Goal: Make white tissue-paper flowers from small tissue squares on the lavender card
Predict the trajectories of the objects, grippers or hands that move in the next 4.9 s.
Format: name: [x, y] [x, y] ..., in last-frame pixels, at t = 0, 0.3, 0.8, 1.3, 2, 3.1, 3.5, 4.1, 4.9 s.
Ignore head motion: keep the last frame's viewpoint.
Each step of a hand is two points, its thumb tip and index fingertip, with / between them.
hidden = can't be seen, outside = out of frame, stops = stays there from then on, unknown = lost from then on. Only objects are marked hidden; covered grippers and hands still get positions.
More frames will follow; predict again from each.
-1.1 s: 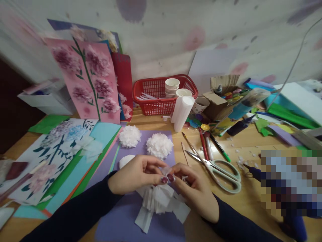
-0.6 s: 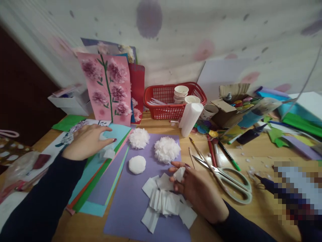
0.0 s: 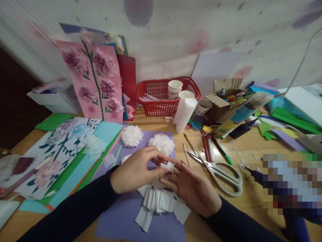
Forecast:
white tissue square: [168, 166] [171, 166] [170, 167] [169, 162] [168, 171] [167, 176] [173, 170] stops
left hand: [164, 169]/[168, 164] [163, 166]/[161, 168] [165, 167]/[159, 169] [166, 165]/[159, 158] [165, 176]/[169, 166] [170, 183]/[176, 167] [168, 173]/[172, 152] [168, 171]/[168, 148] [170, 172]/[168, 150]
right hand: [180, 163]/[167, 159] [175, 168]/[169, 160] [173, 170]/[173, 165] [187, 176]/[180, 167] [173, 175]/[173, 180] [168, 179]/[169, 185] [177, 168]/[175, 177] [173, 171]/[174, 177] [176, 172]/[175, 173]

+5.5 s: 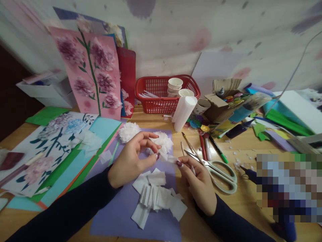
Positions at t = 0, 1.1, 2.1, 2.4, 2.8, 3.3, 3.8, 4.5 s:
layered white tissue square: hidden [175, 176] [166, 159] [164, 158] [162, 160] [165, 173] [173, 166] [172, 161]
left hand: [159, 156]/[157, 139] [128, 147]/[130, 141] [167, 161]/[163, 152] [168, 163]/[168, 146] [170, 172]/[169, 154] [179, 197]/[177, 158] [172, 169]/[171, 161] [170, 165]/[170, 151]
right hand: [178, 161]/[177, 165] [179, 155]/[162, 160] [176, 169]/[175, 185] [178, 169]/[169, 179] [175, 169]/[170, 180] [169, 174]/[168, 181] [175, 165]/[174, 171] [175, 165]/[174, 169]

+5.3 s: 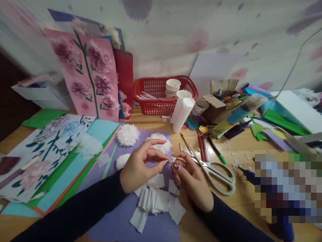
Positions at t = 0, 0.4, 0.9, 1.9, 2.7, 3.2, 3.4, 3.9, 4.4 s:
layered white tissue square: [171, 161] [171, 165] [171, 174] [169, 167] [170, 166] [164, 169] [162, 164] [166, 169] [171, 170]
left hand: [166, 164]/[165, 145] [170, 168]/[167, 147] [173, 181]/[174, 160] [164, 168]/[162, 145] [166, 168]/[163, 146] [157, 156]/[155, 143] [156, 154]/[157, 146] [159, 158]/[162, 153] [147, 146]/[155, 146]
right hand: [175, 164]/[173, 161] [175, 163]/[177, 167] [174, 173]/[173, 188] [173, 168]/[168, 177] [171, 170]/[168, 176] [174, 170]/[172, 177] [175, 169]/[172, 175] [172, 168]/[174, 180] [174, 166]/[176, 178]

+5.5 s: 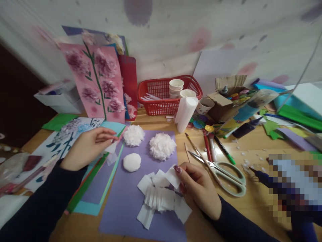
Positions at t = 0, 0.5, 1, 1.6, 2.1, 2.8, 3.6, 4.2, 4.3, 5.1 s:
layered white tissue square: [174, 177] [175, 175] [176, 168] [177, 170] [176, 168] [176, 168] [174, 169] [173, 169] stops
thin translucent tissue square: [111, 153] [119, 153] stops
left hand: [116, 139]/[116, 135] [178, 184]/[181, 171] [173, 173]/[170, 174] [174, 177]/[170, 177] [173, 178]/[177, 168] [169, 169]/[177, 166] [166, 167]/[173, 169] [166, 168]/[172, 170] [165, 167]/[170, 168] [153, 149]/[158, 150]
right hand: [175, 166]/[179, 182] [181, 162]/[176, 180] [178, 171]/[172, 177] [176, 172]/[174, 178] [177, 172]/[175, 175] [176, 171]/[175, 176] [173, 173]/[174, 176] [173, 173]/[176, 176] [173, 174]/[176, 177] [176, 174]/[181, 177]

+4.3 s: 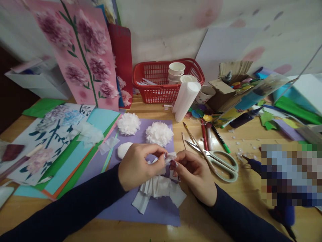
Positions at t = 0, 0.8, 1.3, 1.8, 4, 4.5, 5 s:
left hand: [162, 156]/[167, 157] [150, 138]/[155, 139] [163, 151]/[170, 151] [169, 159]/[172, 158] [87, 142]/[91, 136] [174, 193]/[175, 194] [160, 168]/[159, 165]
right hand: [171, 163]/[174, 166] [174, 163]/[178, 166] [177, 159]/[179, 165] [178, 158]/[181, 168] unknown

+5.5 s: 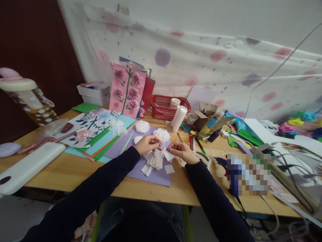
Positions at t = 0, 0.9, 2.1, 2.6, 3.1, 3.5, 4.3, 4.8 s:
left hand: [162, 146]/[161, 144] [166, 149]/[164, 149] [167, 154]/[161, 147] [162, 142]/[164, 144] [163, 143]/[162, 143] [155, 134]/[157, 133] [162, 144]/[164, 143] [164, 148]/[159, 148]
right hand: [167, 150]/[168, 152] [170, 146]/[170, 142] [165, 149]/[165, 152] stops

